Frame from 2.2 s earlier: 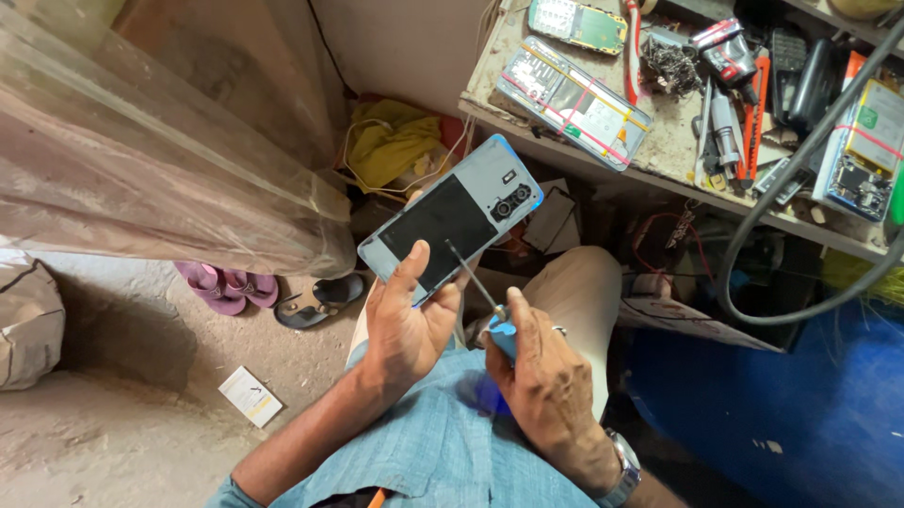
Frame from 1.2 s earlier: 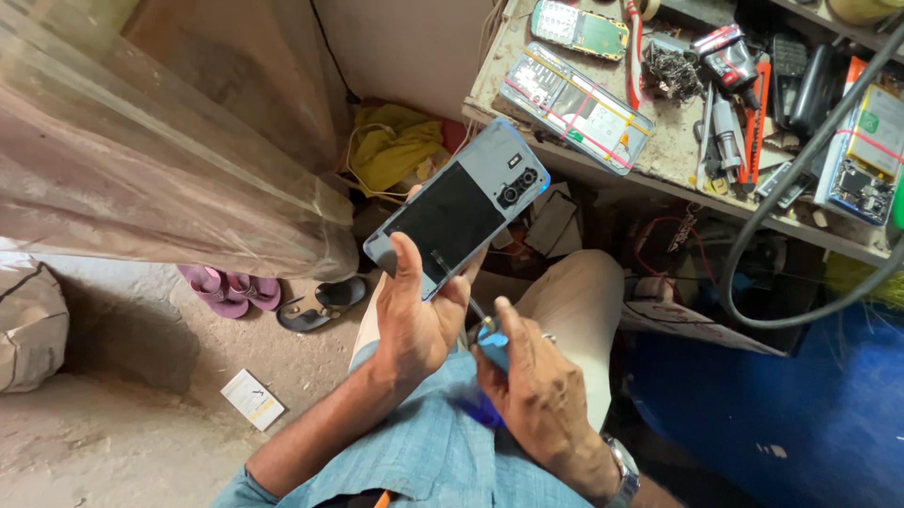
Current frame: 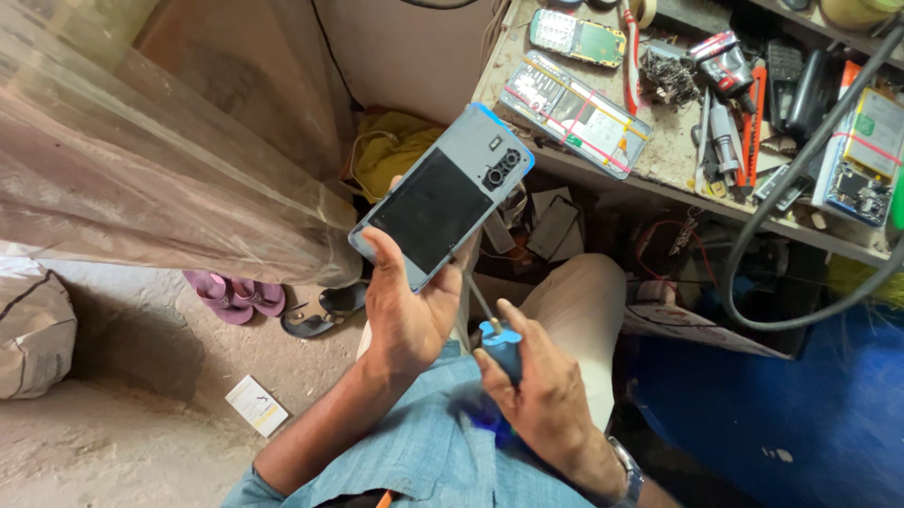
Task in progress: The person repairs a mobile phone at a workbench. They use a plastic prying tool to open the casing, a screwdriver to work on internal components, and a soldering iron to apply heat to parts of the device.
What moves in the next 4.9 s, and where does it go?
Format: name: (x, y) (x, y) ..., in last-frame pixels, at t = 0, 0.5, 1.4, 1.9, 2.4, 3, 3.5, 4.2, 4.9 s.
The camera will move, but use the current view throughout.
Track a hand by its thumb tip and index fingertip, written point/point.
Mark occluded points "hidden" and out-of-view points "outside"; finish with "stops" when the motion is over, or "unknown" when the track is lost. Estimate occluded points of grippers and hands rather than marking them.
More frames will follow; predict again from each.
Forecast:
grey-blue smartphone with exposed back: (442, 198) (499, 145) (543, 101) stops
blue electric rotary tool with thin metal rod: (501, 349) (620, 386) (607, 342) (540, 298) (502, 333) (478, 344) (456, 368) (446, 374) (446, 374)
orange utility knife: (753, 124) (753, 124) (753, 124) (753, 124) (754, 102) (587, 283) (608, 268) (570, 299) (606, 256)
left hand: (368, 236)/(420, 185) (475, 167)/(484, 163) (504, 156)/(436, 111) (549, 273)/(555, 260) (533, 288)/(551, 294) (523, 279)/(535, 297) (512, 310)/(517, 334) (504, 313)/(507, 338) (501, 313)/(505, 334)
right hand: (481, 355)/(506, 300) (614, 367)/(605, 325) (614, 319)/(601, 277) (536, 320)/(569, 255) (741, 139)/(758, 145) (593, 306)/(599, 261) (614, 293)/(622, 257) (588, 318)/(593, 281) (603, 281)/(612, 248)

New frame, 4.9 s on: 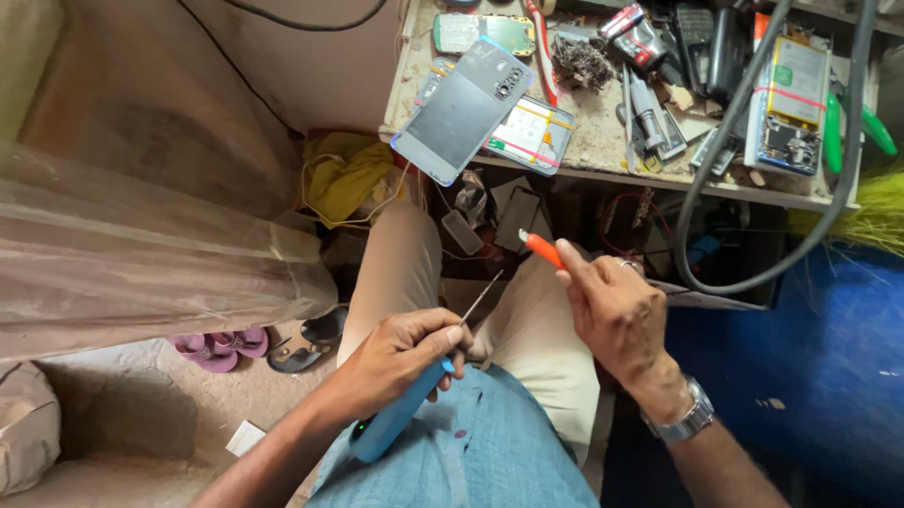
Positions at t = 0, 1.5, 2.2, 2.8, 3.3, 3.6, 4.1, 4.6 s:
blue electric rotary tool with thin metal rod: (408, 401) (442, 357) (438, 360) (393, 354) (422, 393) (406, 396) (404, 389) (458, 302)
orange utility knife: (551, 254) (498, 309) (521, 280) (548, 268) (544, 277) (661, 228) (732, 68) (686, 88)
left hand: (455, 330)/(464, 349) (448, 325)/(451, 318) (445, 330)/(449, 331) (438, 333)/(436, 307) (469, 347)/(478, 356) (456, 343)/(469, 354) (446, 330)/(468, 338) (436, 261)/(453, 241)
right hand: (555, 278)/(556, 245) (516, 325)/(516, 291) (531, 303)/(534, 269) (554, 290)/(559, 262) (509, 302)/(509, 310) (623, 249)/(605, 258) (717, 92)/(738, 86) (476, 311)/(475, 251)

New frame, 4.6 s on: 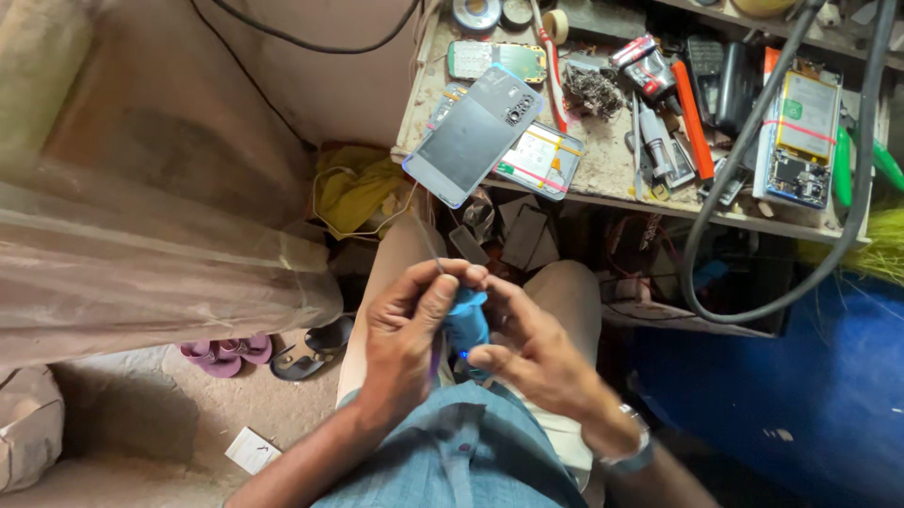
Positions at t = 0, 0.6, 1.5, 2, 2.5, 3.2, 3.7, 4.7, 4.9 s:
grey-blue smartphone with exposed back: (473, 134) (478, 137) (457, 265) (451, 276) (439, 311) (431, 299) (432, 280) (450, 278) (449, 276)
blue electric rotary tool with thin metal rod: (466, 325) (565, 353) (536, 324) (602, 325) (621, 316) (626, 325) (578, 358) (489, 360) (495, 354)
left hand: (446, 284)/(463, 265) (440, 169)/(445, 176) (418, 287)/(433, 264) (404, 291)/(420, 260) (389, 313)/(428, 274) (384, 311)/(416, 252) (398, 301)/(418, 251) (432, 341)/(433, 247) (429, 345)/(435, 247)
right hand: (483, 335)/(484, 275) (579, 334)/(546, 307) (539, 314)/(521, 290) (586, 334)/(600, 291) (604, 333)/(613, 276) (610, 333)/(627, 282) (560, 363)/(580, 316) (473, 371)/(498, 312) (477, 367)/(503, 309)

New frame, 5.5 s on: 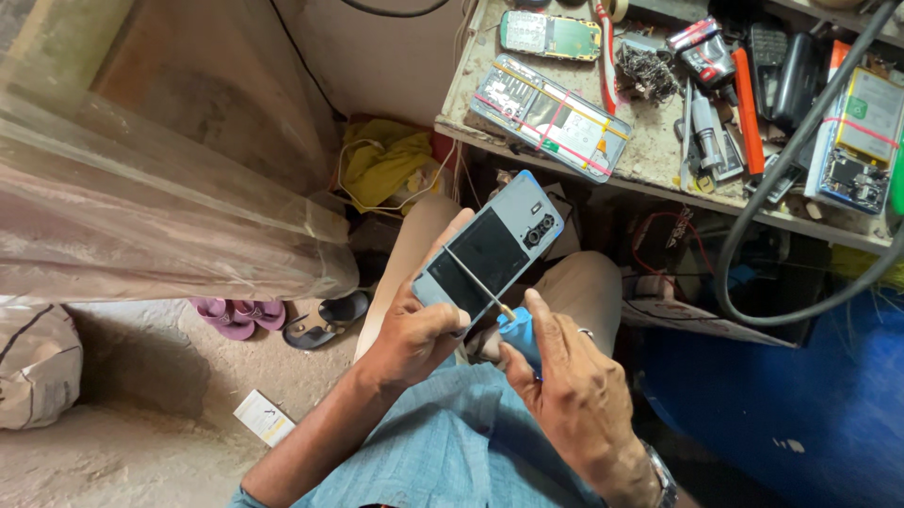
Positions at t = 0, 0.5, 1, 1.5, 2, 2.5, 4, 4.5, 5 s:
grey-blue smartphone with exposed back: (489, 250) (489, 252) (491, 254) (494, 257) (491, 256) (492, 255) (465, 248) stops
blue electric rotary tool with thin metal rod: (520, 334) (513, 343) (516, 350) (522, 336) (516, 338) (515, 340) (603, 342) (596, 346) (586, 350)
left hand: (456, 324)/(466, 219) (456, 327)/(470, 217) (463, 328)/(475, 222) (462, 333)/(479, 228) (459, 333)/(473, 224) (464, 334)/(476, 227) (421, 307)/(450, 221) (421, 304)/(449, 226) (419, 298)/(448, 224)
right hand: (503, 351)/(533, 291) (499, 356)/(527, 296) (503, 367)/(526, 301) (511, 354)/(537, 293) (504, 352)/(533, 292) (501, 356)/(529, 295) (584, 347)/(618, 302) (577, 351)/(612, 304) (566, 356)/(601, 308)

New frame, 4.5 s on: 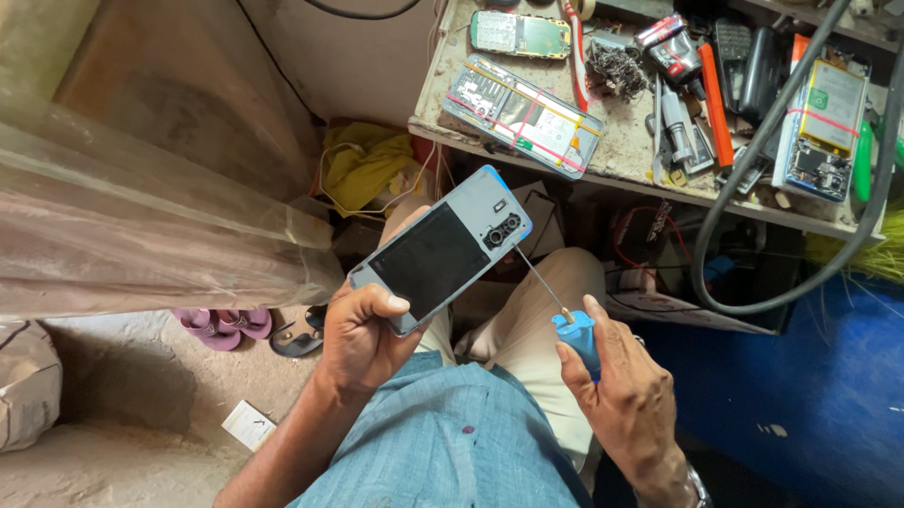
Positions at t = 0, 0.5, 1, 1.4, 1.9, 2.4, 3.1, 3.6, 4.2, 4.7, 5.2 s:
grey-blue smartphone with exposed back: (441, 250) (438, 246) (446, 233) (439, 225) (442, 227) (441, 225) (436, 223) (434, 222) (438, 222) (433, 216) (395, 211)
blue electric rotary tool with thin metal rod: (578, 339) (568, 343) (520, 366) (508, 367) (507, 365) (505, 363) (495, 368) (492, 370) (503, 353) (513, 363) (525, 354)
left hand: (399, 306)/(426, 226) (396, 299)/(424, 225) (408, 260)/(414, 196) (400, 246)/(400, 185) (403, 242)/(399, 181) (399, 238)/(391, 176) (397, 241)/(382, 176) (392, 239)/(379, 176) (394, 239)/(387, 175) (379, 227)/(403, 188) (412, 251)/(425, 219)
right hand: (559, 344)/(592, 296) (548, 350)/(580, 301) (502, 378)/(529, 321) (490, 382)/(518, 323) (490, 381)/(518, 321) (487, 383)/(515, 323) (481, 381)/(510, 320) (475, 380)/(502, 321) (483, 365)/(516, 306) (498, 375)/(512, 323) (508, 361)/(531, 312)

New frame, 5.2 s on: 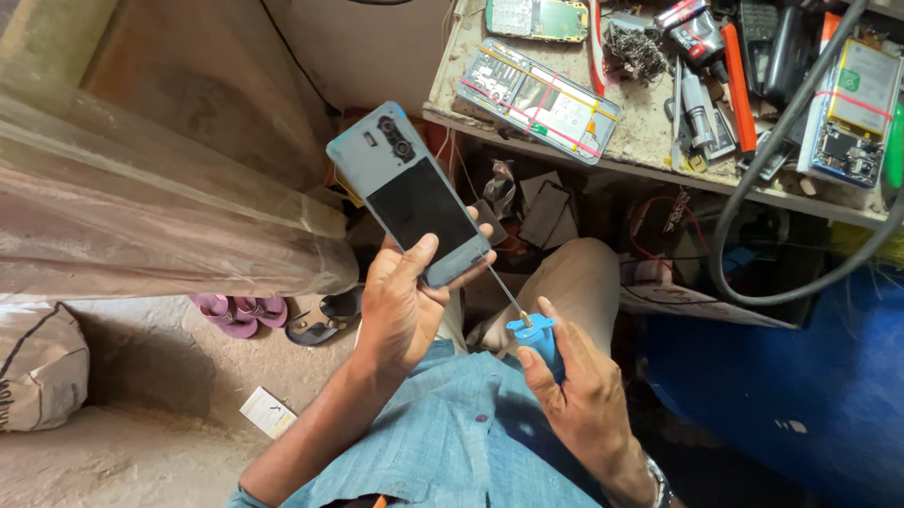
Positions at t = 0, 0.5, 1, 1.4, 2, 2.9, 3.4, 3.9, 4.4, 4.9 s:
grey-blue smartphone with exposed back: (410, 196) (407, 203) (407, 202) (398, 201) (384, 199) (378, 199) (379, 201) (392, 201) (513, 114) (555, 105)
blue electric rotary tool with thin metal rod: (538, 343) (546, 337) (542, 339) (545, 334) (527, 343) (538, 339) (534, 345) (552, 343) (627, 358) (625, 349)
left hand: (427, 236)/(439, 205) (427, 243)/(434, 201) (428, 244)/(434, 205) (423, 245)/(430, 208) (414, 248)/(415, 195) (408, 246)/(412, 195) (408, 248)/(412, 196) (413, 246)/(423, 198) (536, 133)/(535, 140) (555, 180)/(556, 210)
right hand: (521, 349)/(544, 301) (527, 342)/(556, 297) (524, 345)/(555, 296) (528, 341)/(561, 293) (509, 352)/(539, 298) (518, 349)/(549, 295) (512, 355)/(546, 299) (535, 352)/(556, 302) (630, 339)/(625, 301) (630, 331)/(627, 293)

